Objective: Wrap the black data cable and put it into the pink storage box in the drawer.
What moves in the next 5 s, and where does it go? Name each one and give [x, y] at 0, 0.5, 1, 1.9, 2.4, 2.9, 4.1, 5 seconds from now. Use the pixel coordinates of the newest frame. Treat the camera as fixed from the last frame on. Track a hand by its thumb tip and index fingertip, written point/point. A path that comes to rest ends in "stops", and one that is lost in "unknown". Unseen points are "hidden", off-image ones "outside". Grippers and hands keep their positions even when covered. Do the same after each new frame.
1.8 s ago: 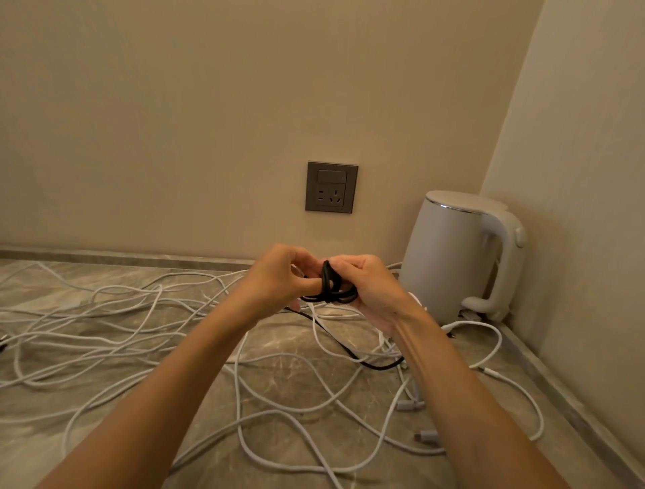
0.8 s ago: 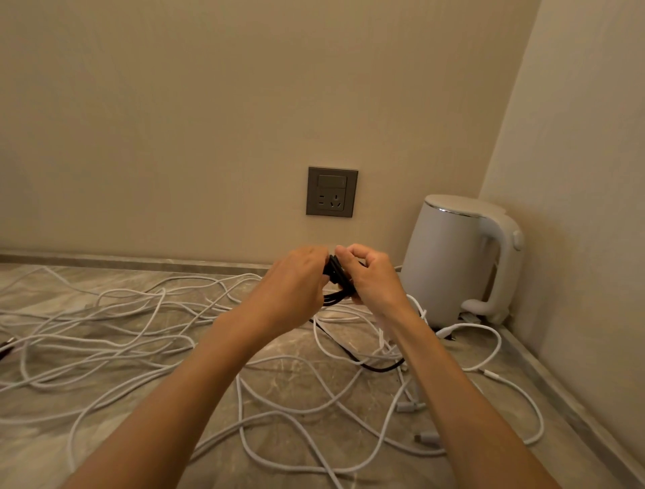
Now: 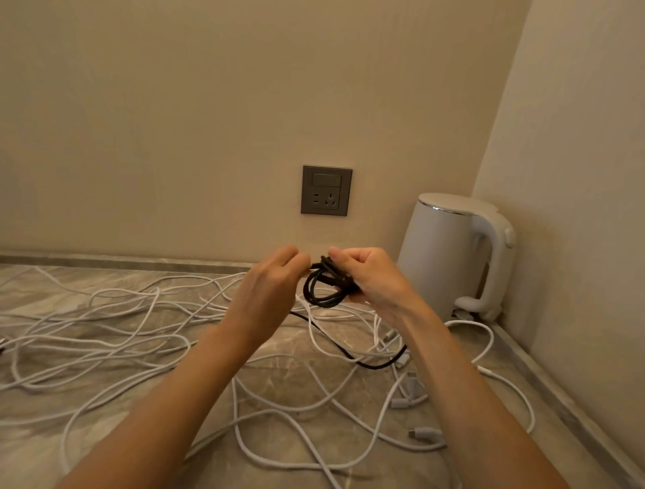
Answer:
black data cable: [329, 281] [315, 265] [308, 272] [305, 275] [321, 271] [299, 252] [304, 269] [310, 244]
left hand: [299, 270]/[303, 273] [297, 245]/[311, 251] [301, 269]/[310, 260] [311, 267]/[309, 257] [308, 270]/[317, 274] [291, 252]/[306, 256] [290, 261]/[291, 276] [310, 257]/[307, 248]
right hand: [325, 250]/[323, 272] [326, 246]/[317, 251] [315, 254]/[302, 258] [316, 261]/[305, 255] [327, 253]/[314, 252] [320, 256]/[306, 252] [322, 256]/[316, 261] [326, 256]/[315, 254]

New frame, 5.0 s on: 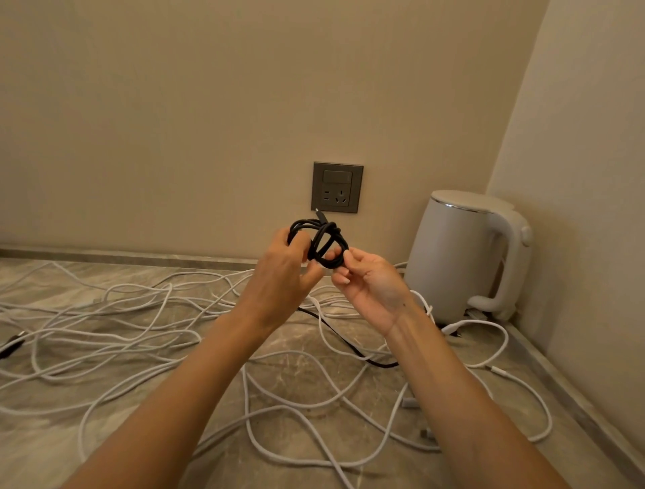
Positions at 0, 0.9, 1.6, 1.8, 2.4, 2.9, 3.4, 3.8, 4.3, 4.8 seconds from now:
black data cable: [321, 241] [323, 266] [324, 267] [323, 264] [286, 270] outside hidden hidden hidden outside
left hand: [321, 254]/[319, 245] [311, 258]/[303, 276] [311, 254]/[305, 272] [305, 243]/[311, 260] [266, 254]/[266, 269] outside unknown
right hand: [338, 254]/[326, 251] [346, 254]/[324, 257] [338, 252]/[327, 253] [338, 252]/[326, 250] [300, 262]/[290, 260] outside unknown

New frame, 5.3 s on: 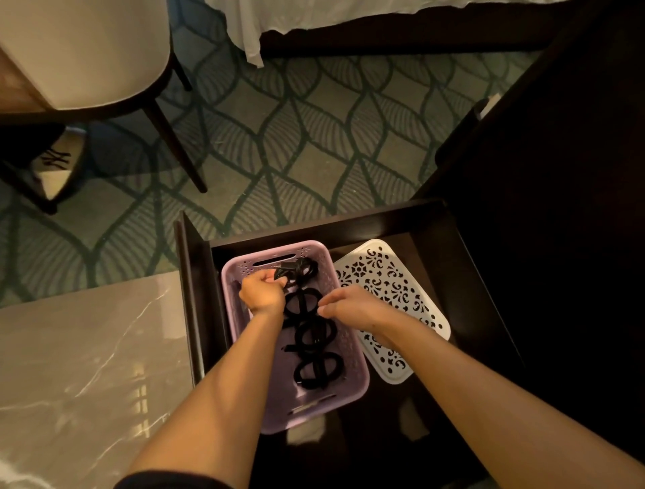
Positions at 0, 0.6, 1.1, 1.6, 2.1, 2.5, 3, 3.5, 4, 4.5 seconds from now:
black data cable: [296, 271] [298, 273] [310, 273] hidden hidden hidden hidden hidden hidden hidden
left hand: [285, 282]/[282, 276] [274, 282]/[277, 274] [296, 260]/[292, 262] outside unknown
right hand: [321, 307]/[316, 300] [322, 304]/[318, 302] [365, 267]/[354, 269] unknown

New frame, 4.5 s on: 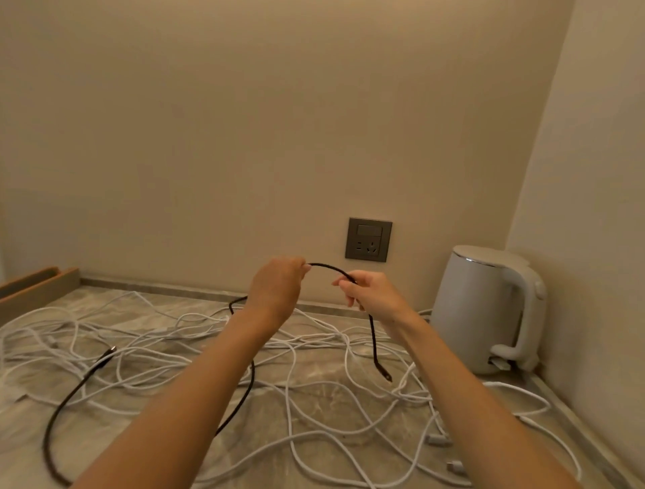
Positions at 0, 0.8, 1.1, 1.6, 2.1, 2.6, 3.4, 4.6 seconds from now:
black data cable: [314, 264] [331, 273] [332, 271] [282, 327] [369, 342] [366, 332] [372, 299] [377, 322]
left hand: [306, 257]/[298, 270] [321, 270]/[322, 280] [324, 265]/[324, 275] [343, 314]/[349, 320] [365, 346]/[358, 359] [357, 312]/[345, 318] [360, 313]/[359, 329] [365, 304]/[360, 304]
right hand: [341, 279]/[330, 283] [347, 285]/[337, 290] [350, 299]/[343, 292] [363, 264]/[367, 304] [408, 267]/[390, 290] [383, 273]/[364, 314] [420, 256]/[409, 296] [383, 271]/[365, 326]

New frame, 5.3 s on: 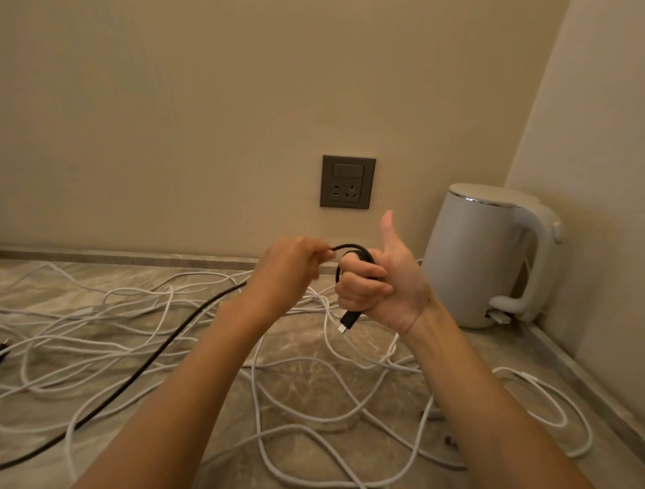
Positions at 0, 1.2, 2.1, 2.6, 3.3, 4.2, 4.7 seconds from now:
black data cable: [353, 254] [354, 287] [391, 269] [366, 282] [365, 262] [370, 248] [346, 255]
left hand: [328, 251]/[328, 263] [343, 260]/[333, 264] [362, 313]/[363, 326] [355, 271]/[340, 281] [336, 232]/[341, 203] [340, 240]/[360, 274] [320, 219]/[315, 259]
right hand: [377, 207]/[371, 267] [360, 227]/[346, 298] [433, 216]/[398, 246] [381, 220]/[349, 287] [382, 222]/[382, 278] [417, 208]/[389, 281] [374, 220]/[357, 265]

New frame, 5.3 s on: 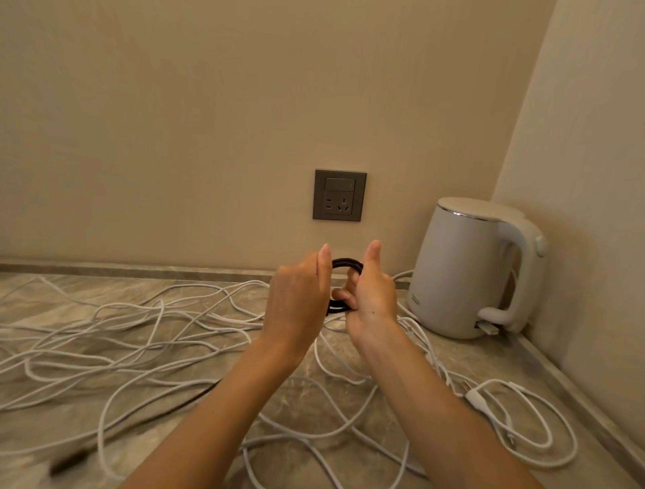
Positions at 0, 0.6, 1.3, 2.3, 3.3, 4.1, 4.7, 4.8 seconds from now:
black data cable: [344, 277] [331, 275] [325, 279] [341, 262] [352, 245] [361, 240] [352, 251] [347, 270]
left hand: [325, 250]/[325, 278] [323, 236]/[317, 281] [322, 242]/[312, 270] [337, 231]/[330, 253] [327, 256]/[340, 233] [333, 264]/[343, 229] [338, 282]/[347, 282] [327, 296]/[328, 311]
right hand: [374, 239]/[352, 266] [348, 240]/[342, 270] [334, 253]/[319, 269] [360, 242]/[350, 262] [377, 239]/[373, 245] [380, 232]/[384, 239] [363, 231]/[372, 245] [356, 244]/[364, 259]

